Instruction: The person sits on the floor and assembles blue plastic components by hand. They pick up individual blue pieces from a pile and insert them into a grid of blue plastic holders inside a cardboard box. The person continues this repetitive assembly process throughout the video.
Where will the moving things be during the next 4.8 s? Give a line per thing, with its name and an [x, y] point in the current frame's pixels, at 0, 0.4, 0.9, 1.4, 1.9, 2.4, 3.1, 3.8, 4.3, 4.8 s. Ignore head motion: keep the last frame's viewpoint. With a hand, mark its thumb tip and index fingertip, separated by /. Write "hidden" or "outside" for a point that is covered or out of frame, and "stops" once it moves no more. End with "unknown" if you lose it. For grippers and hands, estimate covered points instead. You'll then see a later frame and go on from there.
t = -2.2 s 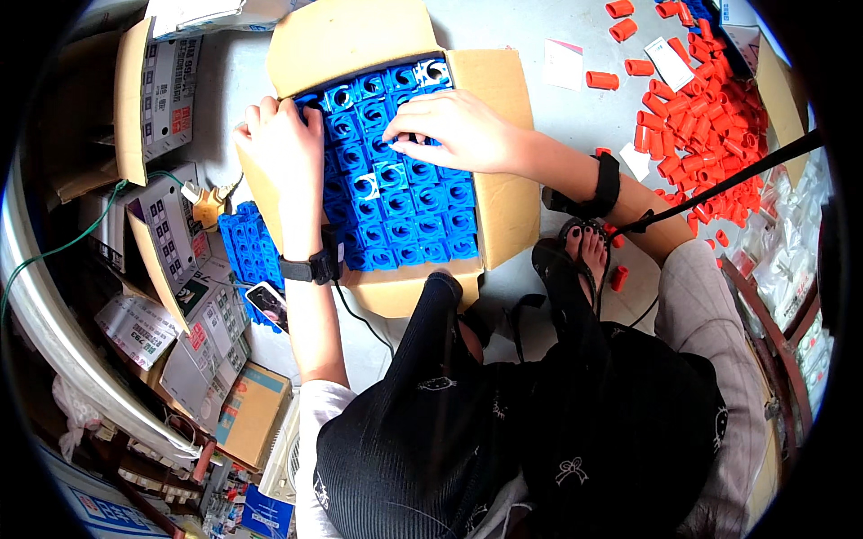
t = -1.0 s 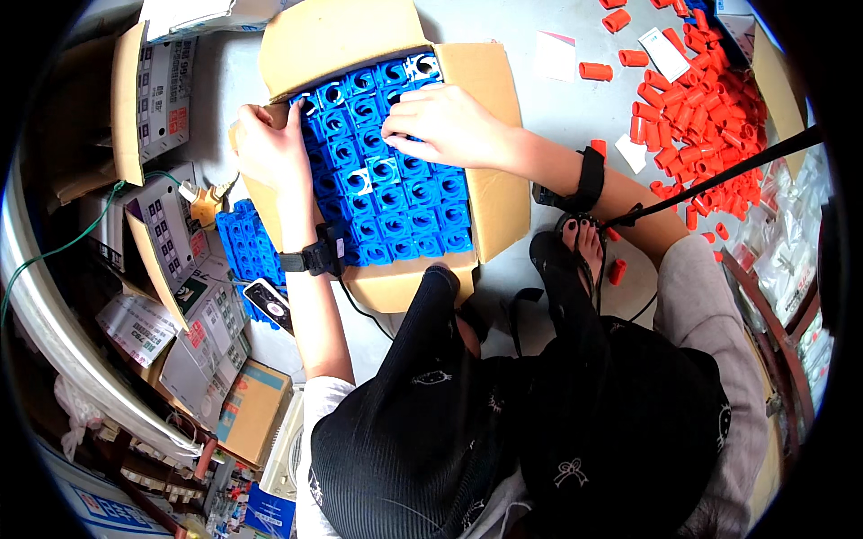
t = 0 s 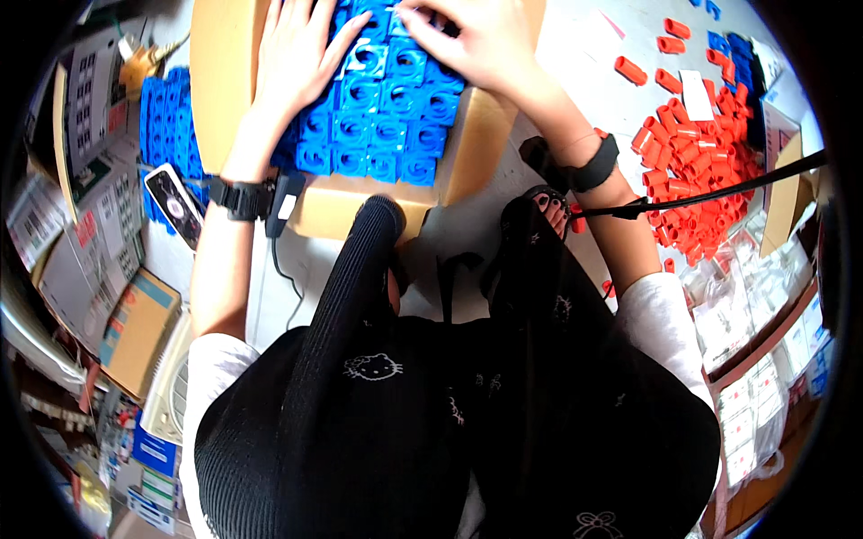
left hand: [374, 10]/outside [395, 14]/outside [406, 131]/[371, 66] [383, 122]/[354, 67] [365, 126]/[360, 82] stops
right hand: [419, 10]/[426, 7] [444, 6]/[450, 3] [438, 9]/[442, 4] stops

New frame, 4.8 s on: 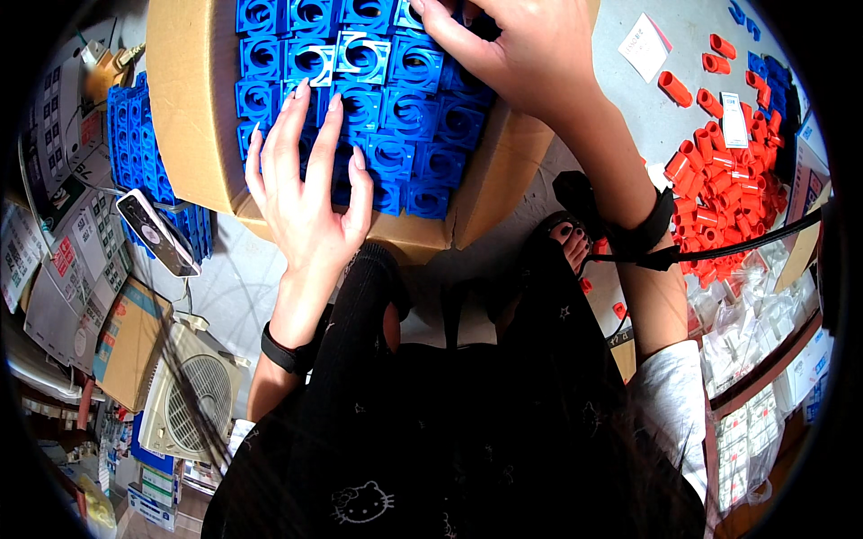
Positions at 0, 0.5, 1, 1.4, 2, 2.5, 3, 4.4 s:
left hand: [350, 157]/[337, 97] [406, 181]/[420, 132] [414, 186]/[431, 129] [426, 114]/[445, 32] [469, 79]/outside [400, 48]/outside [398, 35]/outside [389, 26]/outside

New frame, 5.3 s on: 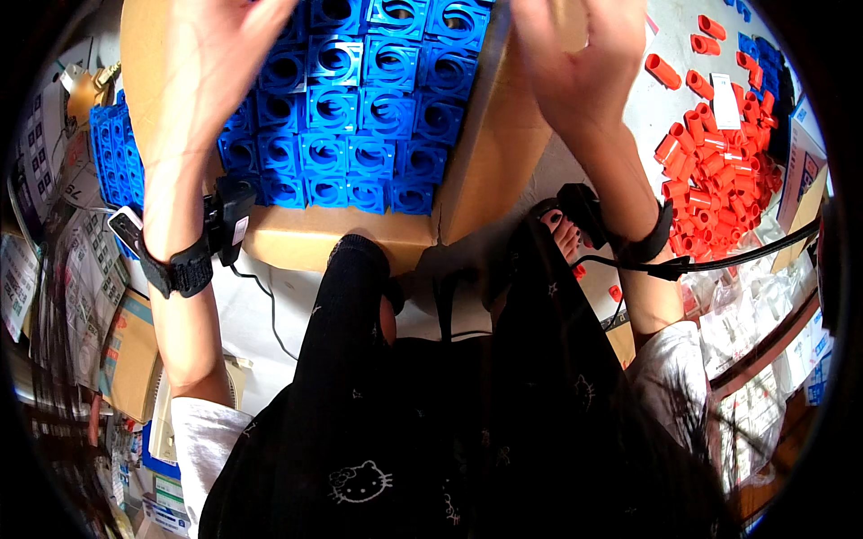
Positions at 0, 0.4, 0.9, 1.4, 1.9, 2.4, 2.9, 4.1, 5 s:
blue plastic clip: hidden hidden [568, 23] [538, 13] hidden hidden hidden hidden hidden
left hand: outside [341, 50]/[346, 27] [351, 7]/outside [360, 13]/outside [345, 21]/outside [366, 15]/outside [375, 10]/outside [351, 49]/[347, 26] outside
right hand: outside outside [524, 42]/outside outside [495, 5]/outside [510, 4]/outside [497, 3]/outside outside outside

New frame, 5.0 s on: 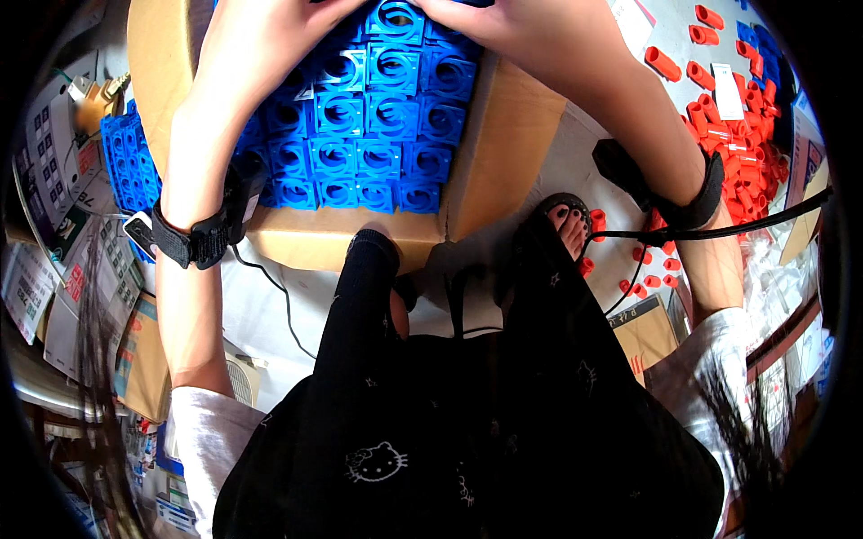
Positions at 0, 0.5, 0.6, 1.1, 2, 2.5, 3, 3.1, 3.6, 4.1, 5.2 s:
left hand: outside outside outside outside [438, 38]/outside [446, 52]/outside [428, 21]/outside [429, 19]/outside [438, 26]/outside [406, 24]/outside [366, 46]/outside
right hand: outside outside outside outside [492, 85]/outside [504, 61]/outside [443, 27]/outside [458, 40]/[467, 21] [453, 37]/outside [424, 57]/outside unknown

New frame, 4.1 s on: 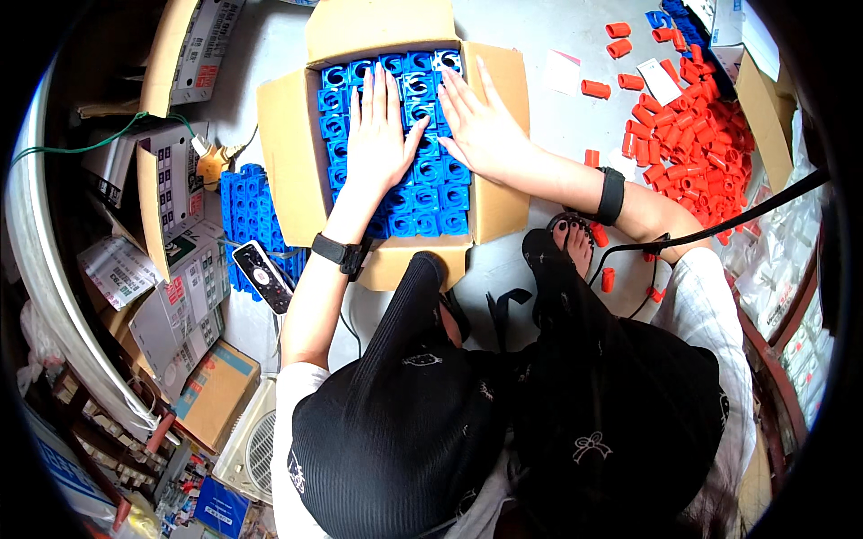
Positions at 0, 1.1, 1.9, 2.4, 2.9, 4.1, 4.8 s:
left hand: [426, 119]/[386, 73] [406, 135]/[390, 92] [400, 135]/[383, 91] [375, 127]/[352, 84] [330, 127]/[310, 99] [408, 143]/[445, 133] [405, 162]/[427, 140]

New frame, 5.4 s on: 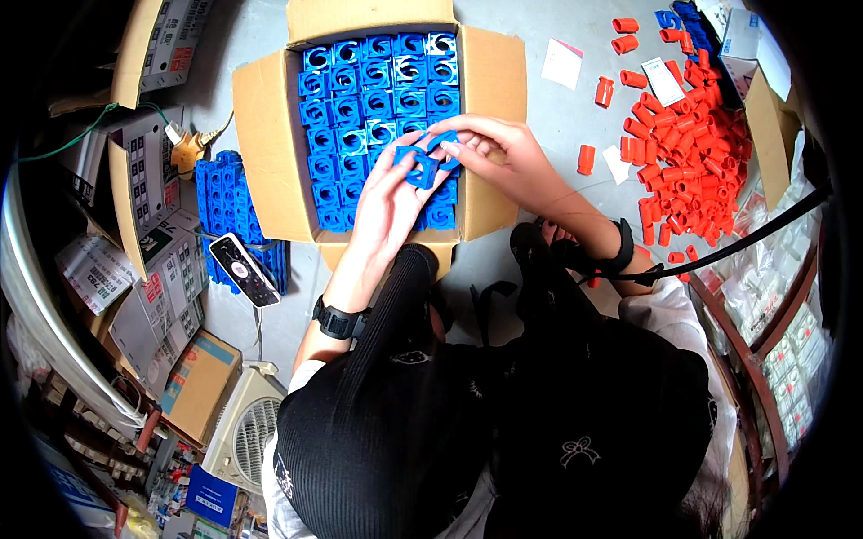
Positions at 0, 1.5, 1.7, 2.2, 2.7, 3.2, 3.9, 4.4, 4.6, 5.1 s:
blue plastic clip: [418, 167] [421, 156] [422, 162] [373, 191] [336, 216] [334, 217] hidden hidden hidden hidden
blue plastic clip: [444, 146] [471, 161] [461, 170] [424, 187] [390, 204] [361, 219] [391, 165] [282, 103] [245, 124] [378, 154]
left hand: [406, 151]/[415, 129] [419, 155]/[418, 126] [415, 164]/[416, 134] [276, 233]/[278, 218] [341, 237]/[329, 220] [346, 233]/[327, 222] [392, 175]/[384, 142] [280, 99]/[284, 88] [272, 102]/[270, 90] [395, 148]/[391, 143]
right hand: [449, 153]/[439, 138] [428, 182]/[448, 143] [432, 191]/[437, 155] [355, 234]/[349, 207] [348, 231]/[337, 205] [354, 227]/[354, 204] [400, 194]/[382, 143] [402, 21]/outside [422, 91]/[393, 67] [397, 14]/outside

